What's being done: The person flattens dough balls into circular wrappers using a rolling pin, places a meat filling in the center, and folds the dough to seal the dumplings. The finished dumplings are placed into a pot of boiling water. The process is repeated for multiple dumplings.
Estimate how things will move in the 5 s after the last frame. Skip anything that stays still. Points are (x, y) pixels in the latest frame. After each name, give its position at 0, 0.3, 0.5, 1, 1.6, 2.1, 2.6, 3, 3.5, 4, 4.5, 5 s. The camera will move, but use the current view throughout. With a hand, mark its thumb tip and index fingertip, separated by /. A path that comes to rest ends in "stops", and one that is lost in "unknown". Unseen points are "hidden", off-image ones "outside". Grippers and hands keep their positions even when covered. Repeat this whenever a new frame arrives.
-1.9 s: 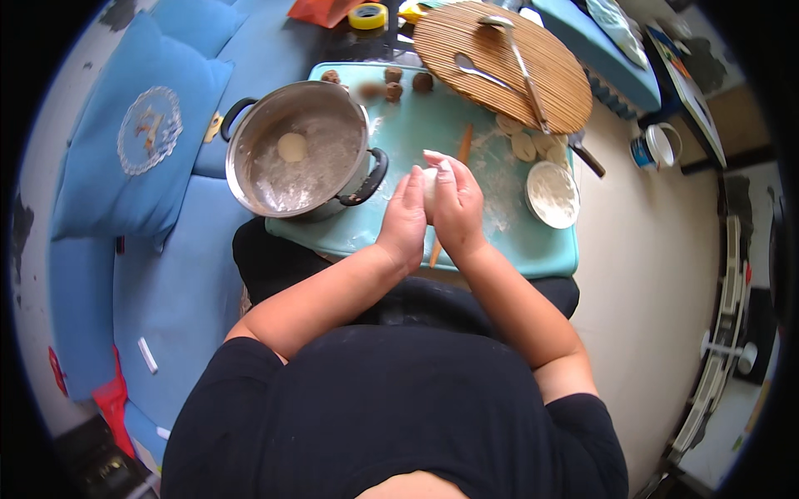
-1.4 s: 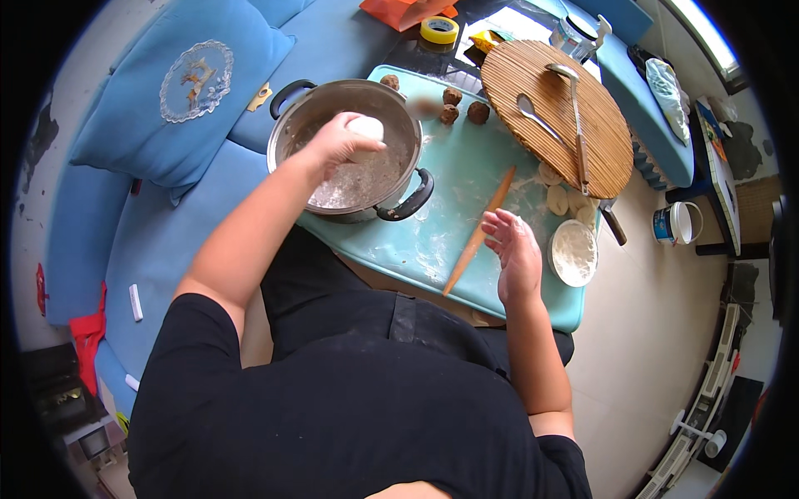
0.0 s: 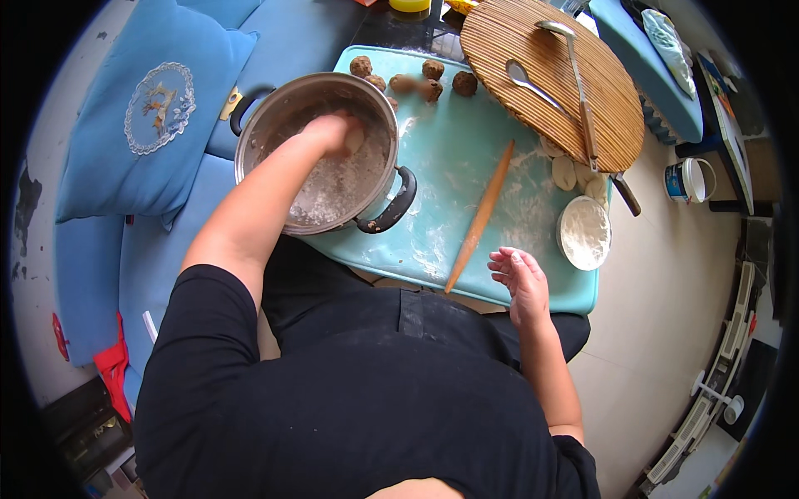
white dough piece (wrapper): (563, 172) (563, 172) (563, 172) (563, 172) (507, 193) (458, 213) (439, 218) (441, 220) (440, 224) (442, 230) stops
left hand: (344, 156)/(361, 128) (350, 147)/(360, 114) (352, 146)/(356, 115) (408, 217)/(416, 190) (415, 255)/(413, 206) (452, 180)/(463, 182) (453, 190)/(456, 182) (456, 191)/(453, 187) (448, 197)/(448, 193) (446, 202)/(451, 193) (442, 200)/(444, 194) (446, 207)/(445, 203)
right hand: (514, 254)/(501, 250) (509, 243)/(496, 240) (490, 213)/(482, 210) (504, 196)/(521, 181) (547, 168)/(554, 164) (459, 230)/(469, 201) (449, 226)/(456, 209) (458, 224)/(465, 212) (457, 230)/(463, 221) (454, 234)/(459, 224) stops

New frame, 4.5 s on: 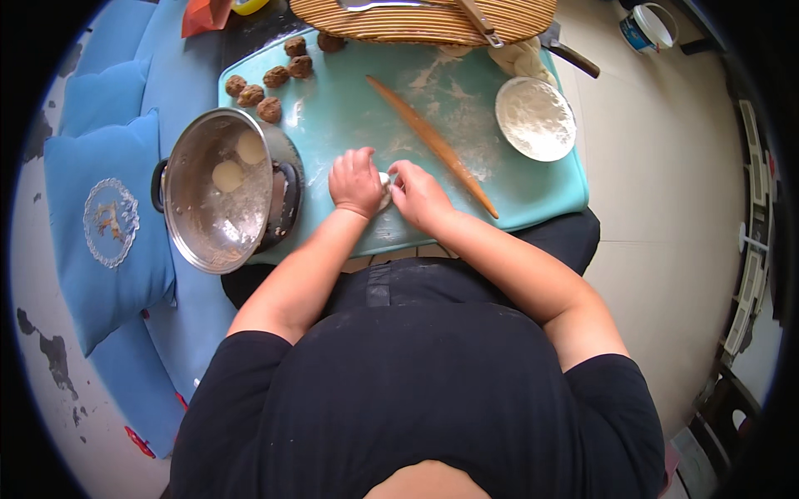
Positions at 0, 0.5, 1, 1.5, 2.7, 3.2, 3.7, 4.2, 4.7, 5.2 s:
left hand: (368, 159)/(368, 151) (375, 164)/(373, 160) (378, 169)/(377, 163) (369, 169)/(369, 162) (370, 159)/(369, 154) (366, 135)/(360, 138) (376, 167)/(373, 161) (378, 167)/(375, 149) (387, 184)/(388, 172) (386, 157)/(389, 174)
right hand: (392, 187)/(393, 171) (395, 190)/(392, 178) (387, 193)/(386, 179) (385, 195)/(383, 183) (402, 190)/(401, 180) (401, 191)/(402, 184) (389, 184)/(398, 175) (396, 161)/(398, 153) (390, 180)/(395, 172) (393, 173)/(397, 177)

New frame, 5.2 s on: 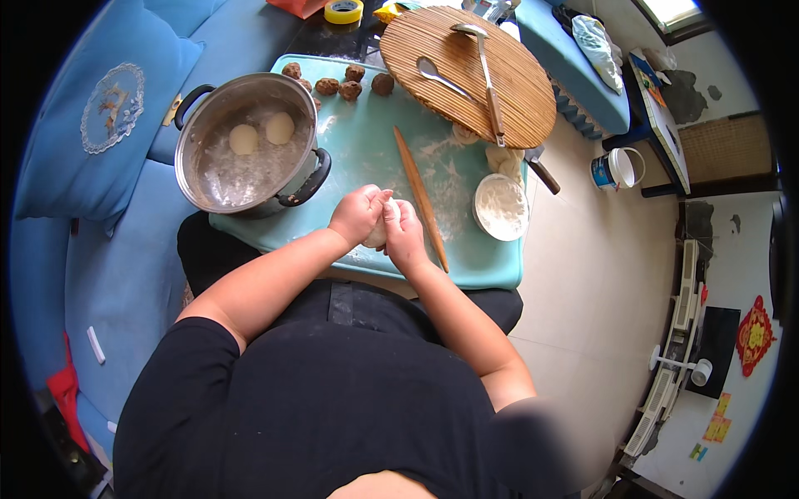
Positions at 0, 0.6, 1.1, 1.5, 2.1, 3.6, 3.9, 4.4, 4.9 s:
white dough piece (wrapper): (378, 227) (379, 199) (384, 200) (390, 224) (390, 224) (390, 224) (396, 221) stops
wooden rolling pin: (421, 197) (421, 195) (419, 199) (414, 198) (389, 224) (400, 207) (426, 191) (389, 218) (401, 200)
left hand: (387, 191)/(378, 206) (377, 207)/(373, 187) (381, 219)/(385, 183) (373, 221)/(383, 188) (360, 214)/(364, 195) (372, 186)/(362, 158) (373, 236)/(381, 199) (368, 196)/(368, 172) (377, 202)/(360, 169)
right hand: (386, 205)/(384, 212) (426, 218)/(437, 204) (417, 224)/(430, 211) (422, 225)/(431, 216) (401, 242)/(410, 215) (417, 225)/(428, 213) (430, 217)/(438, 217) (408, 226)/(420, 205) (421, 222)/(430, 212)

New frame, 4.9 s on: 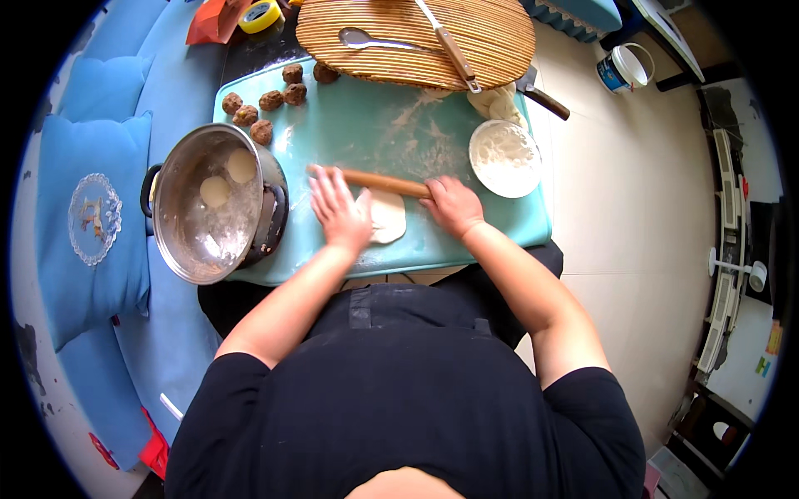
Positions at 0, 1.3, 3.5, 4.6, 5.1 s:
white dough piece (wrapper): (382, 216) (377, 214) (376, 215) (365, 208) (404, 232)
wooden rolling pin: (392, 185) (403, 187) (416, 177) (416, 177) (423, 161)
left hand: (368, 196)/(338, 169) (375, 224)/(357, 188) (378, 226)/(382, 192) (401, 215)/(410, 189) (407, 232)/(412, 200)
right hand: (423, 200)/(429, 186) (420, 202)/(430, 195) (493, 154)/(496, 153) (490, 148)/(493, 144) (440, 192)/(436, 167)

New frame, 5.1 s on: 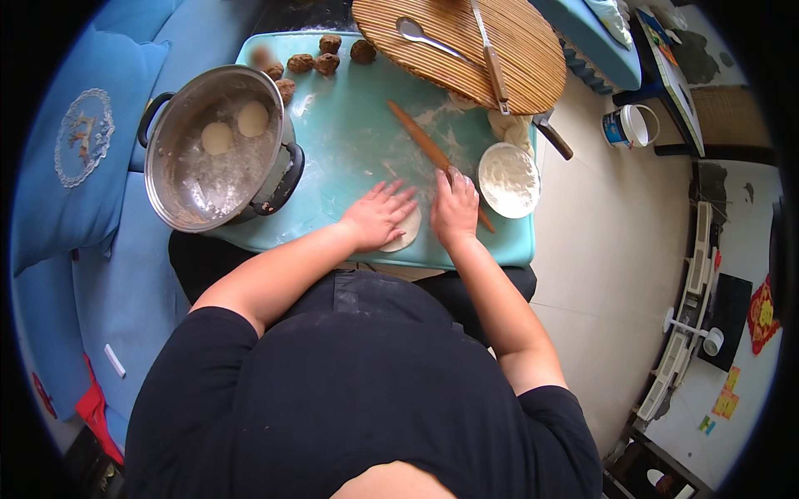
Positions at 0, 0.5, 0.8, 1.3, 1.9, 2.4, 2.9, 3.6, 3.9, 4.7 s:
white dough piece (wrapper): (397, 225) (375, 220) (375, 220) (375, 220) (375, 220) (375, 220) (375, 220) (378, 213) (372, 215) (372, 209)
wooden rolling pin: (441, 162) (401, 180) (395, 199) (402, 188) (390, 193) (396, 182) (402, 206) (429, 175) (420, 183) (398, 178)
left hand: (398, 226)/(410, 196) (360, 195)/(358, 156) (363, 180)/(366, 154) (370, 169)/(361, 132) (344, 174)/(340, 146) (362, 168)/(363, 135) (368, 209)/(368, 170) (370, 217)/(381, 192) (363, 199)/(350, 181) (370, 174)/(368, 144)
right hand: (439, 195)/(443, 171) (431, 214)/(424, 192) (412, 209)/(419, 193) (415, 204)/(425, 188) (400, 190)/(408, 171) (404, 193)/(416, 175) (410, 228)/(420, 213) (429, 207)/(440, 190) (424, 212)/(434, 194) (415, 182)/(424, 168)

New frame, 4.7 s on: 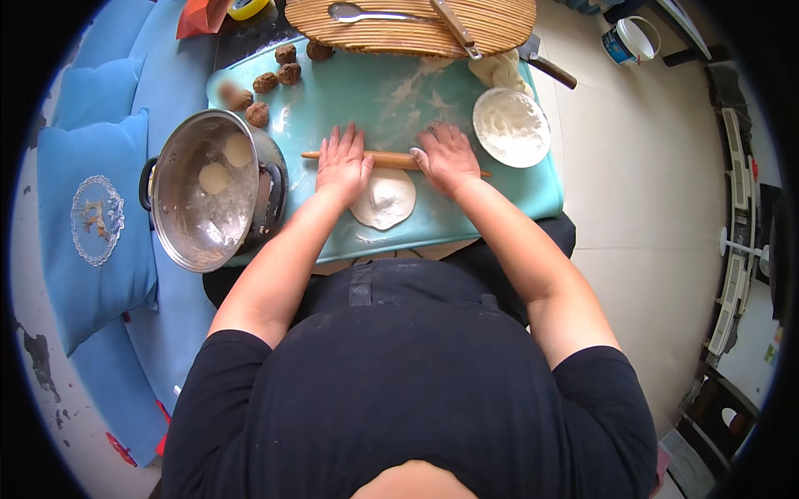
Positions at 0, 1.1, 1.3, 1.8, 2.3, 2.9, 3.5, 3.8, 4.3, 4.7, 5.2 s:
white dough piece (wrapper): (382, 197) (390, 165) (397, 157) (277, 165) (239, 191) (241, 189) (254, 221) (284, 239) (300, 244) (296, 240) (313, 226)
wooden rolling pin: (393, 160) (408, 115) stops
brown meat filling ball: (288, 74) (288, 74) (288, 74) (288, 74) (288, 74) (290, 92) (294, 190) (300, 210) (314, 230) (309, 220) (336, 209)
left hand: (369, 163)/(358, 135) (387, 198)/(389, 183) (383, 208)/(378, 176) (237, 154)/(293, 121) (214, 188)/(235, 158) (210, 191)/(238, 157) (205, 204)/(265, 158) (257, 206)/(294, 169) (287, 215)/(309, 181) (279, 224)/(300, 191) (308, 204)/(317, 178)
right hand: (415, 158)/(422, 140) (412, 156)/(396, 166) (408, 159)/(398, 147) (291, 232)/(282, 163) (288, 111)/(273, 95) (279, 115)/(280, 76) (281, 204)/(250, 167) (269, 224)/(245, 179) (260, 228)/(250, 181) (322, 172)/(328, 172) (332, 180)/(305, 181)

